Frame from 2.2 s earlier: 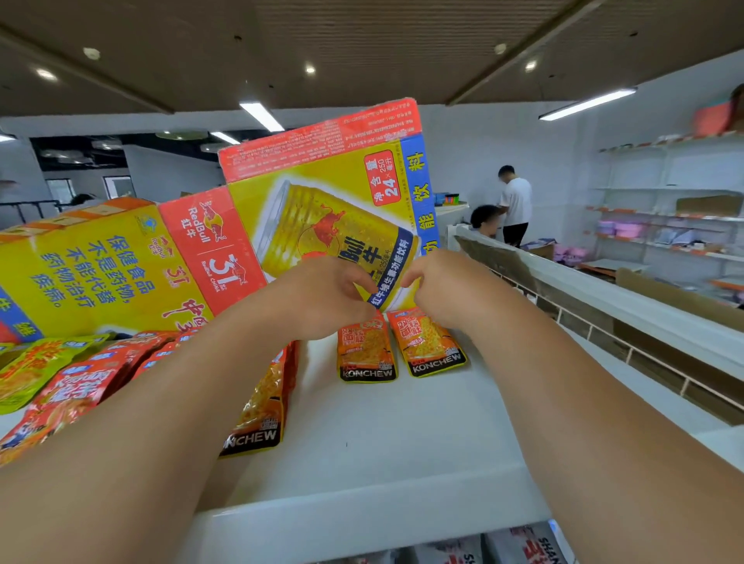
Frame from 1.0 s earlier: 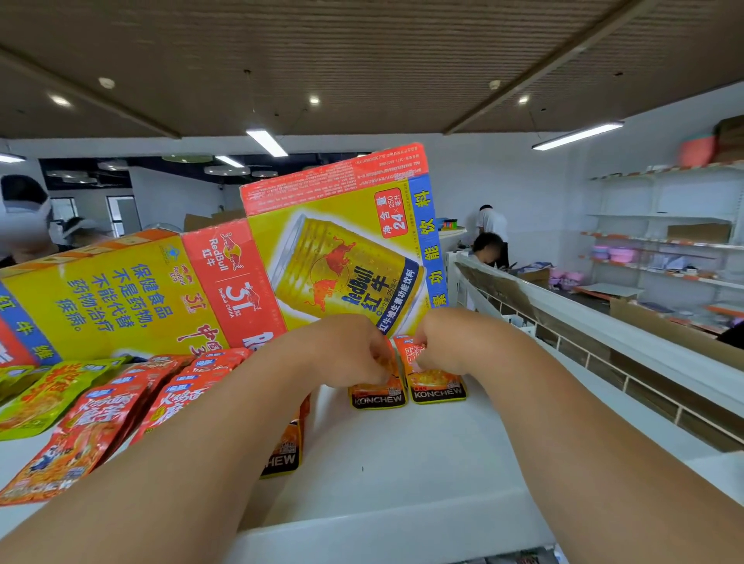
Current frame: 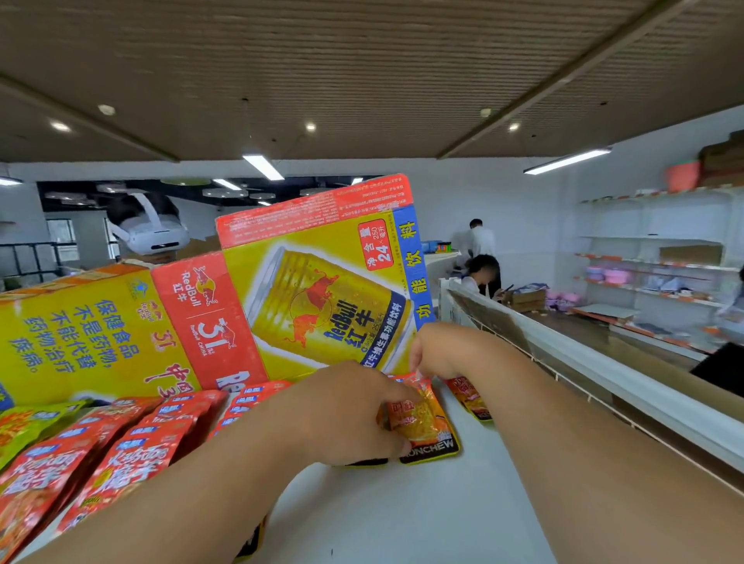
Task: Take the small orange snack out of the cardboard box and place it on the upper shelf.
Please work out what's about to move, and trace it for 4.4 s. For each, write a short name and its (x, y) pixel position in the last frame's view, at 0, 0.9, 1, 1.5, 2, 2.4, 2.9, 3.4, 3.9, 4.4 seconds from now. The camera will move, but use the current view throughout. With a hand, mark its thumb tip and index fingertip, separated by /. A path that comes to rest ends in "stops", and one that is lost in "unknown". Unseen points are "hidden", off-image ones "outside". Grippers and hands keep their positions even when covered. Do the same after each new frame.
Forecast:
left hand: (411, 442)/(421, 390) (424, 448)/(439, 390) (424, 451)/(439, 394) (421, 457)/(434, 405) (429, 451)/(437, 397) (428, 448)/(438, 395) (388, 372)/(388, 322) (198, 336)/(210, 280) unknown
right hand: (423, 365)/(420, 368) (435, 366)/(418, 372) (438, 367)/(415, 370) (427, 369)/(415, 368) (426, 368)/(418, 370) (423, 363)/(419, 368) (411, 333)/(401, 335) (270, 302)/(266, 299) unknown

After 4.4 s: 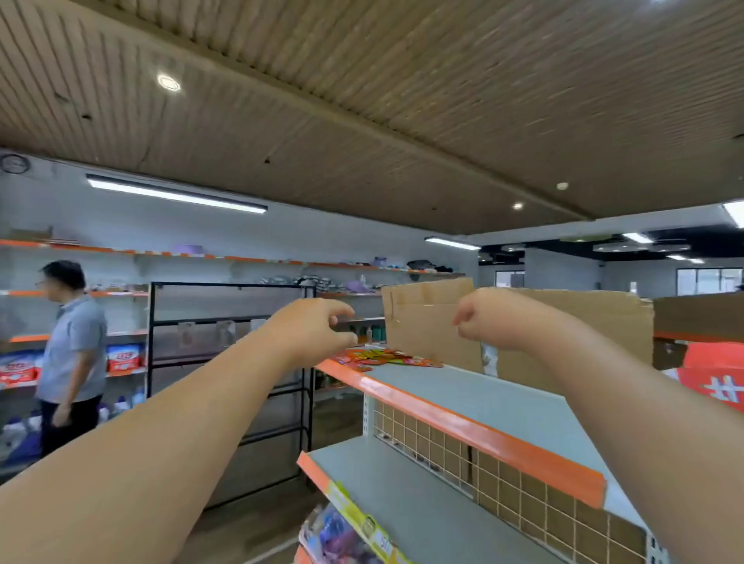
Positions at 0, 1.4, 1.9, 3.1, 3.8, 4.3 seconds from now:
red-orange snack packet: hidden (410, 354) (412, 359) (429, 352) (431, 360) (437, 370)
left hand: (359, 334)/(358, 309) (388, 339)/(391, 336) (398, 357)/(397, 357) (399, 340)/(406, 341) (403, 360)/(417, 353) (404, 364)/(412, 361)
right hand: (461, 325)/(454, 330) (424, 338)/(424, 342) (417, 360)/(420, 356) (433, 342)/(430, 345) (433, 355)/(436, 361) (423, 368)/(443, 366)

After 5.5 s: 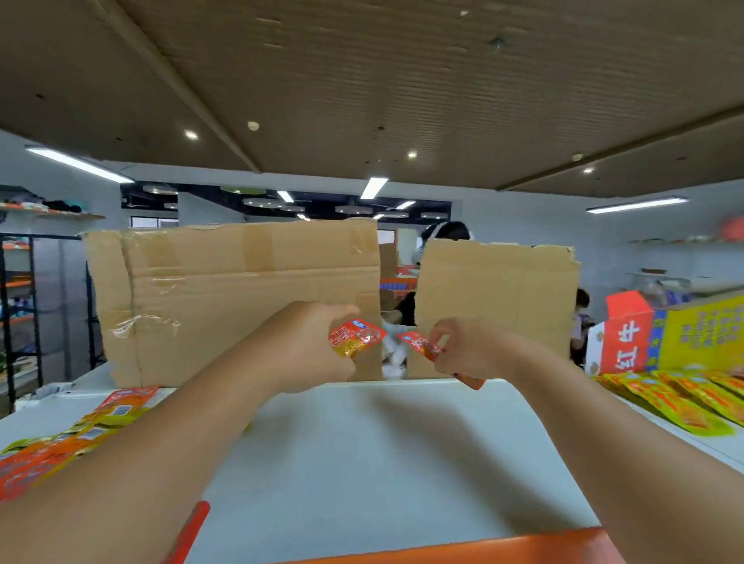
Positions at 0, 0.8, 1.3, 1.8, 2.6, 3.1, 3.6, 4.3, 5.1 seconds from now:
yellow-orange KONCHEW snack packet: (351, 340) (722, 371) outside outside outside outside outside outside outside
red-orange snack packet: (439, 357) outside outside outside outside outside outside outside outside
left hand: (346, 366)/(366, 318) (719, 397)/(714, 333) outside outside outside outside outside outside outside
right hand: (440, 363)/(427, 346) outside outside outside outside outside outside outside outside

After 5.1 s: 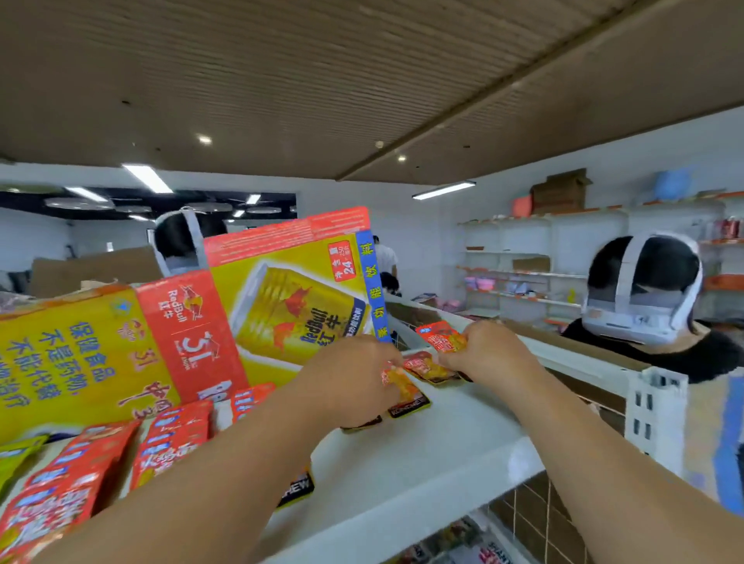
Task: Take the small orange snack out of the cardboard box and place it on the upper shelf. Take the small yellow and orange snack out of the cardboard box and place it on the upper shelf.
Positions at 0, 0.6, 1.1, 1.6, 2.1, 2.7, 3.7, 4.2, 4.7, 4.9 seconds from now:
yellow-orange KONCHEW snack packet: (448, 341) (430, 366) (427, 366) (428, 367) (427, 367) (426, 366) (436, 379) hidden hidden hidden
left hand: (394, 382)/(405, 359) (394, 379)/(405, 358) (397, 383)/(406, 360) (394, 385)/(403, 365) (397, 387)/(405, 366) (396, 386)/(403, 366) (387, 377)/(386, 336) (104, 396)/(114, 328) unknown
right hand: (432, 357)/(467, 357) (424, 374)/(451, 364) (423, 376)/(447, 362) (427, 378)/(446, 357) (426, 381)/(443, 358) (424, 379)/(441, 358) (408, 353)/(410, 330) (173, 344)/(195, 306) unknown

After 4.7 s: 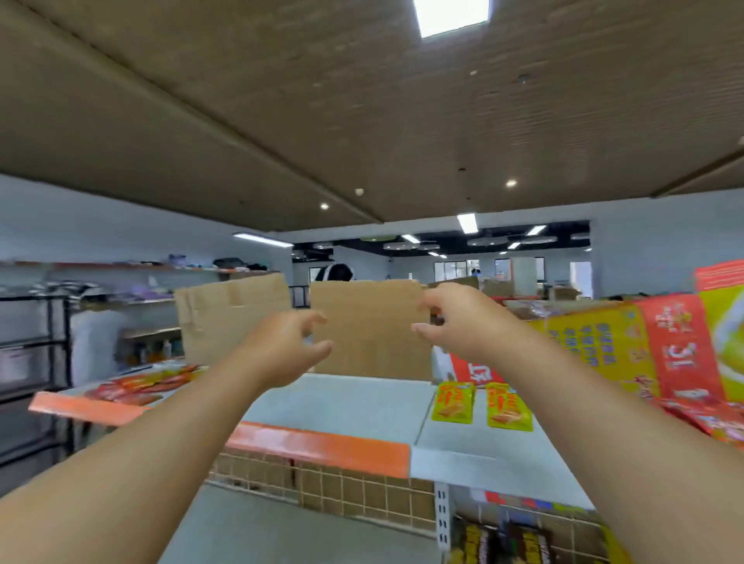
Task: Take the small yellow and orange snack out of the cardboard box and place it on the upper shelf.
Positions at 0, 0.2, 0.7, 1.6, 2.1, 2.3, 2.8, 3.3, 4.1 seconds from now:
yellow-orange KONCHEW snack packet: hidden hidden hidden (113, 383) (120, 385) (128, 383) (133, 357) (142, 386) (152, 378)
yellow-orange KONCHEW snack packet: hidden hidden hidden (161, 370) (163, 378) (165, 377) (183, 349) (189, 381) (191, 374)
left hand: (332, 341)/(328, 318) (228, 340)/(228, 318) (133, 356)/(139, 344) (127, 369)/(135, 362) (107, 395)/(134, 381) (113, 394)/(138, 381) (136, 335)/(135, 340) (156, 376)/(162, 362) (143, 386)/(165, 367)
right hand: (411, 324)/(417, 311) (312, 336)/(317, 322) (213, 338)/(210, 330) (180, 355)/(186, 353) (174, 383)/(172, 374) (176, 378)/(171, 376) (183, 339)/(182, 341) (179, 376)/(205, 371) (187, 379)/(195, 367)

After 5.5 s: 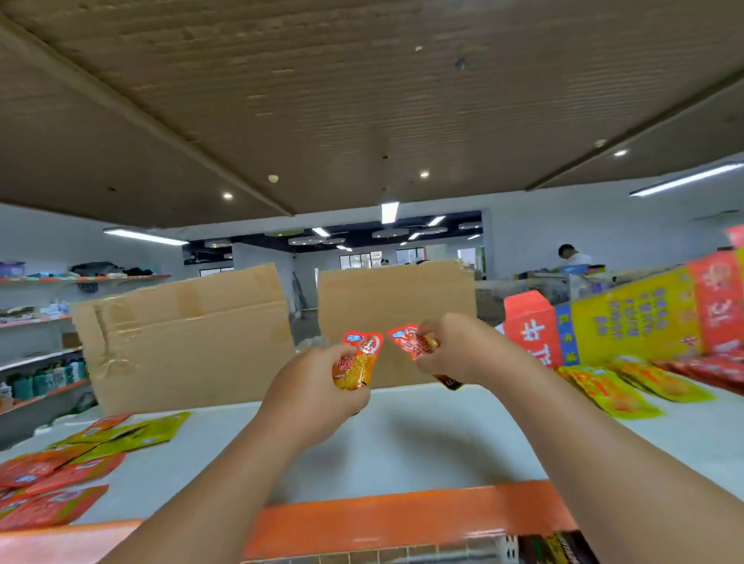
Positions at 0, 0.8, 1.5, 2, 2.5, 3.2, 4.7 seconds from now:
yellow-orange KONCHEW snack packet: (355, 364) (563, 455) (571, 458) (602, 409) (708, 349) outside outside
yellow-orange KONCHEW snack packet: (423, 351) (671, 374) (619, 371) (659, 370) outside outside outside
left hand: (370, 392)/(363, 347) (600, 409)/(586, 385) (582, 469)/(603, 439) (593, 429)/(621, 388) (715, 378)/(722, 321) outside outside
right hand: (424, 361)/(420, 348) (669, 381)/(654, 362) (619, 380)/(605, 351) (659, 380)/(653, 350) outside outside outside

